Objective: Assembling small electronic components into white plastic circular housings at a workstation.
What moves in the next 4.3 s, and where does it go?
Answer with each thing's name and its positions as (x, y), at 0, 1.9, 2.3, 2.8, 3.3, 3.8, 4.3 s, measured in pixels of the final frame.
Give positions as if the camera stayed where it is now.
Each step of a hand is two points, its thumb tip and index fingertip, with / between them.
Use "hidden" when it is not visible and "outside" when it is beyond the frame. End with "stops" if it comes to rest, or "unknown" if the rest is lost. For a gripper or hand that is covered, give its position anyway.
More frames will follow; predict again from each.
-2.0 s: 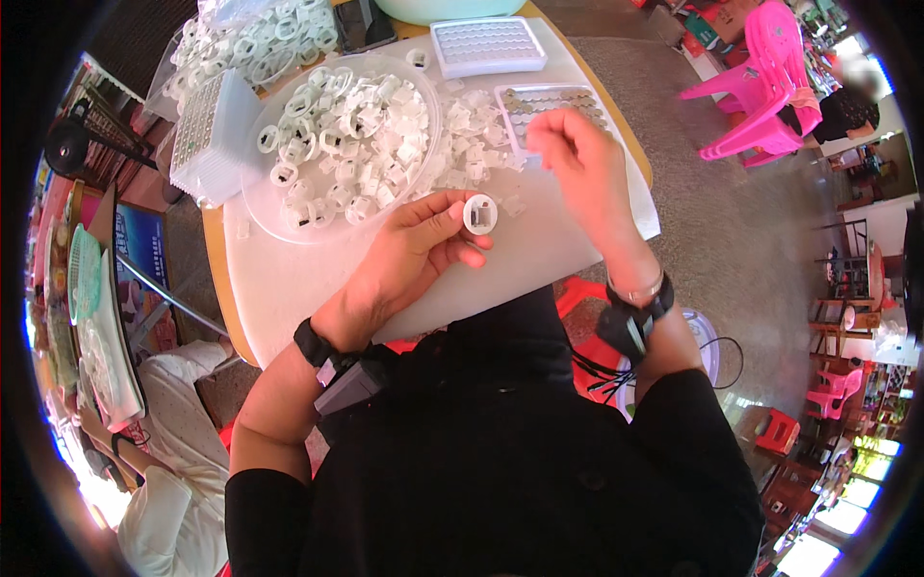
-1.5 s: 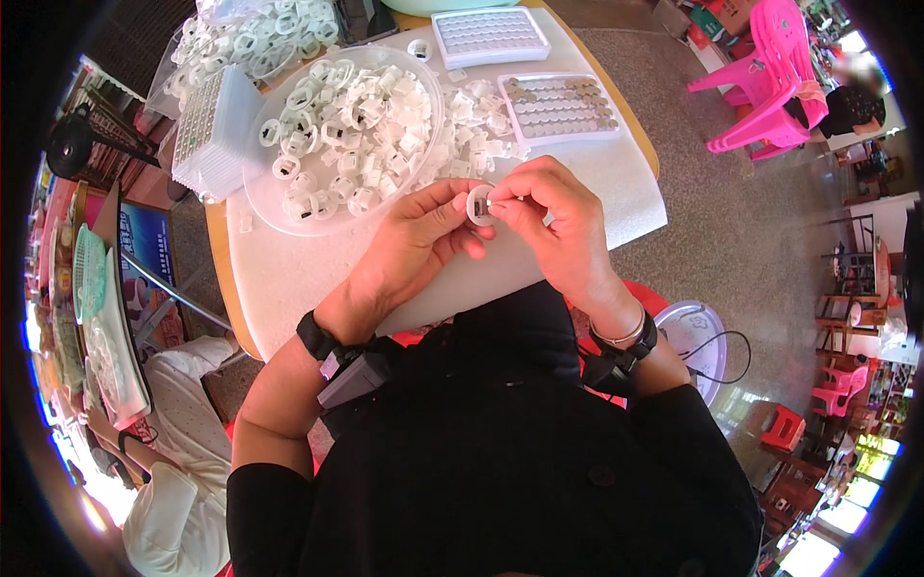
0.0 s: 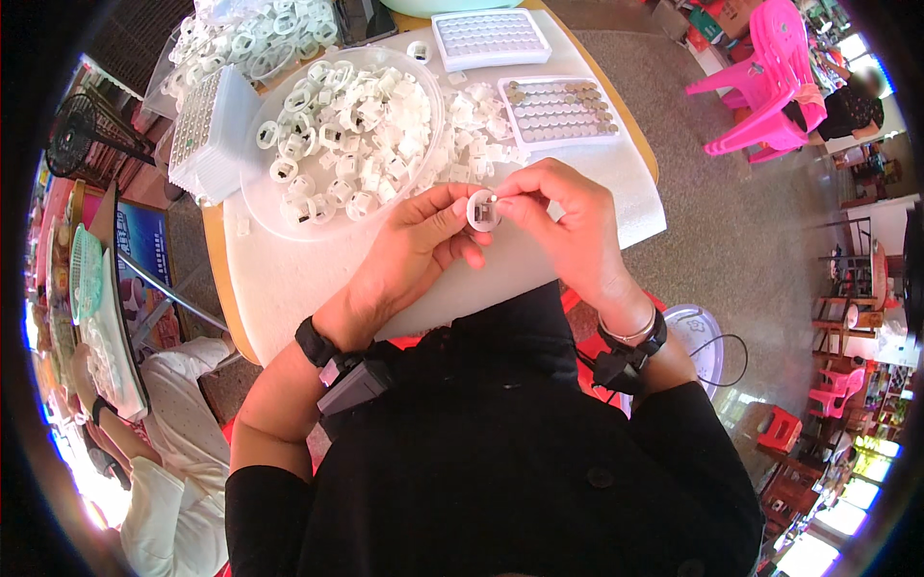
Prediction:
right hand: (512, 203)/(509, 193) (507, 211)/(501, 191) (496, 224)/(496, 204) (490, 231)/(494, 205) (484, 233)/(497, 218) (509, 196)/(501, 202) (563, 173)/(565, 171)

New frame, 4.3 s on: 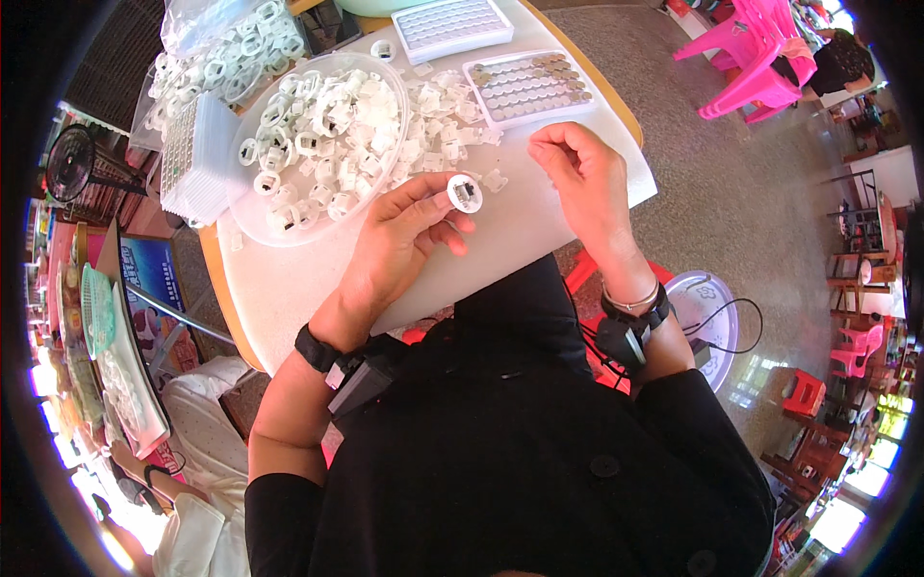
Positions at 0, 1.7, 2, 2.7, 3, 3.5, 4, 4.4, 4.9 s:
white round plastic housing: (463, 193) (471, 198) (473, 198) (478, 198) (479, 198) (479, 207) (481, 220) stops
small white plastic cover: hidden (475, 198) (476, 199) (478, 199) (479, 198) (479, 207) (481, 220) stops
right hand: (537, 148)/(540, 146) (502, 200)/(496, 193) (500, 201)/(498, 193) (495, 205)/(491, 187) (497, 205)/(495, 184) (498, 214)/(496, 192) (495, 221)/(497, 209) stops

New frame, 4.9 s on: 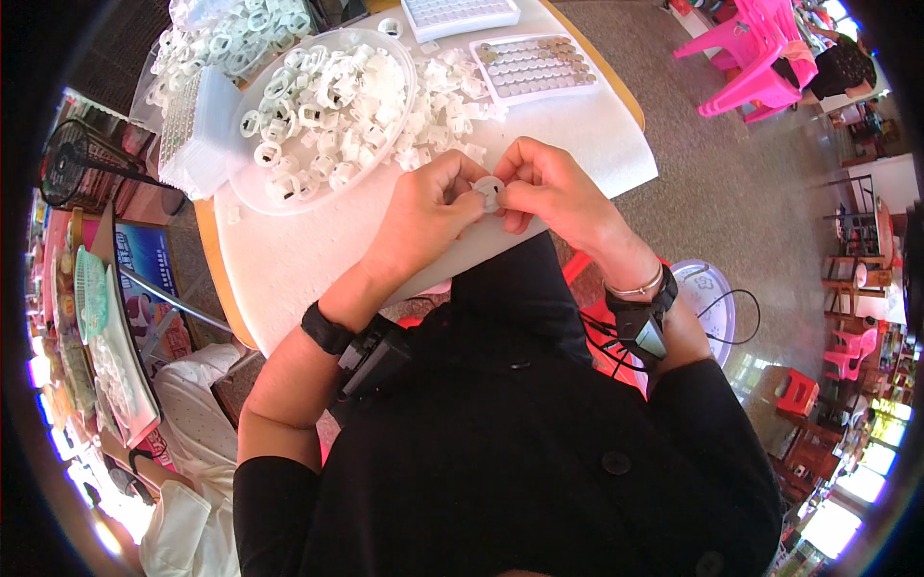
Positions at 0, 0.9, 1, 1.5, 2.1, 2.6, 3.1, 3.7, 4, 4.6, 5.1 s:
white round plastic housing: (489, 193) (487, 188) (486, 190) (489, 182) outside hidden hidden hidden hidden hidden hidden
white round plastic housing: hidden hidden hidden hidden hidden (332, 136) (348, 138) (417, 245) (459, 238) (449, 197) (452, 202)
left hand: (479, 197)/(482, 190) (486, 192)/(483, 187) (483, 194)/(479, 188) (480, 182)/(482, 177) (469, 184)/(486, 178) (376, 214)/(396, 213) (353, 230)/(376, 225) (394, 240)/(400, 244) (441, 241)/(463, 216) (433, 195)/(452, 185) (438, 201)/(455, 193)
right hand: (501, 193)/(498, 182) (501, 193)/(500, 182) (498, 194)/(500, 184) (502, 185)/(502, 178) outside (345, 128)/(333, 120) (358, 132)/(352, 121) (441, 230)/(432, 218) (476, 234)/(473, 229) (585, 52)/(590, 47) (566, 49)/(565, 53)

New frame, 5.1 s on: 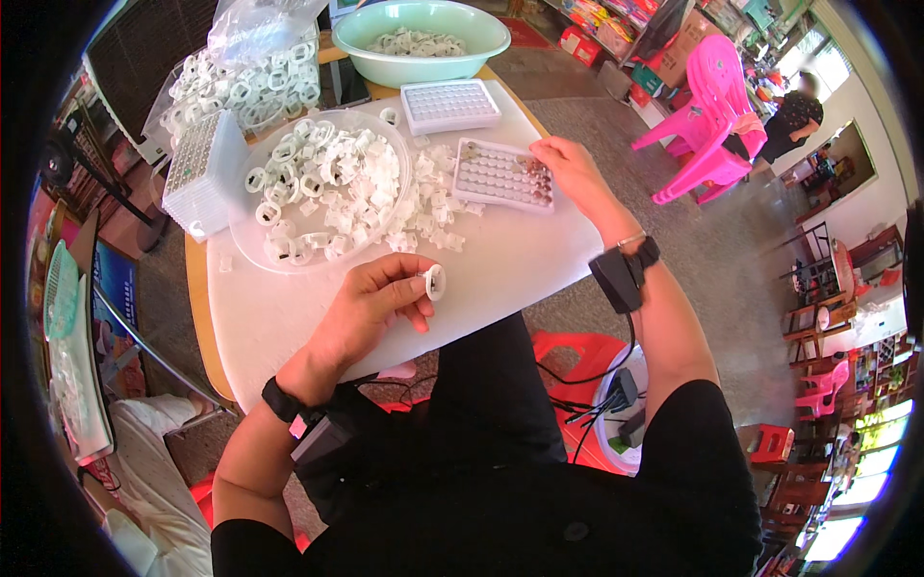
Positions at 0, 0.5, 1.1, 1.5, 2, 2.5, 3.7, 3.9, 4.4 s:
right hand: (536, 150)/(534, 153) (520, 174)/(517, 166) (449, 271)/(449, 266) (449, 287)/(452, 274) (515, 200)/(511, 192) (528, 179)/(527, 178) (447, 282)/(438, 266) (447, 285)/(437, 270) (444, 293)/(435, 280)

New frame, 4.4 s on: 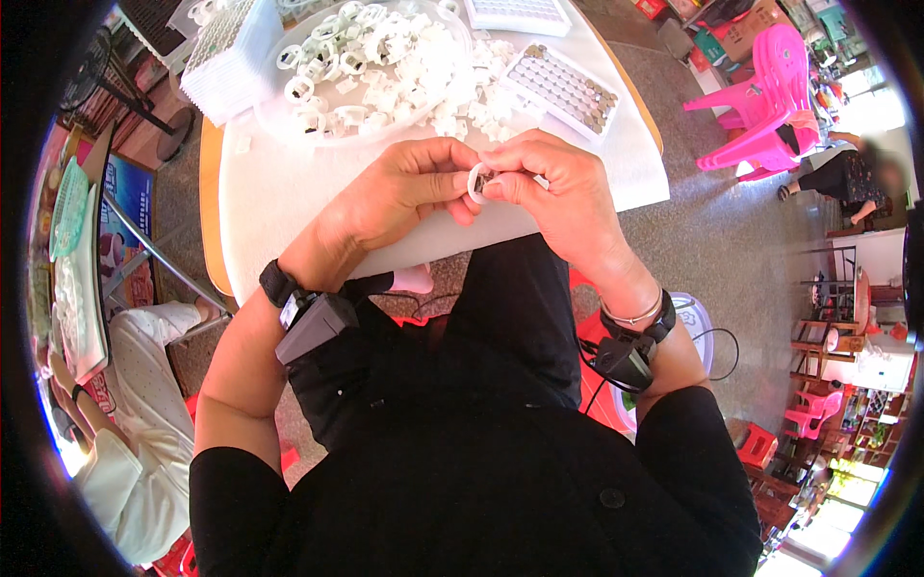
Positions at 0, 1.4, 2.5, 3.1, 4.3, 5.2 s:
right hand: (493, 187)/(485, 171) (494, 178)/(497, 174) (496, 166)/(488, 157) (498, 175)/(493, 162) (489, 193)/(493, 177) (501, 185)/(490, 161)

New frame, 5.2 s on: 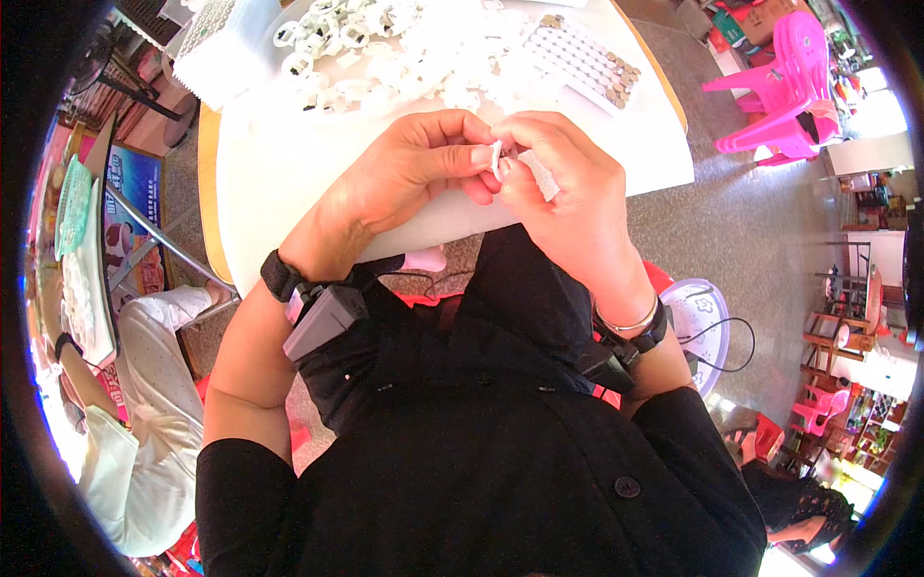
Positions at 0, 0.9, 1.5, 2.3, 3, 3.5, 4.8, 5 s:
left hand: (490, 151)/(500, 151) (480, 136)/(499, 137) (479, 140)/(495, 140) (480, 140)/(498, 139) (483, 142)/(497, 148) (484, 142)/(495, 146) (482, 139)/(505, 136) (479, 134)/(499, 134)
right hand: (516, 162)/(504, 136) (522, 150)/(515, 138) (519, 149)/(516, 143) (514, 157)/(510, 148) (512, 155)/(499, 131) (501, 162)/(498, 139) (526, 144)/(518, 133) (523, 147)/(520, 140)

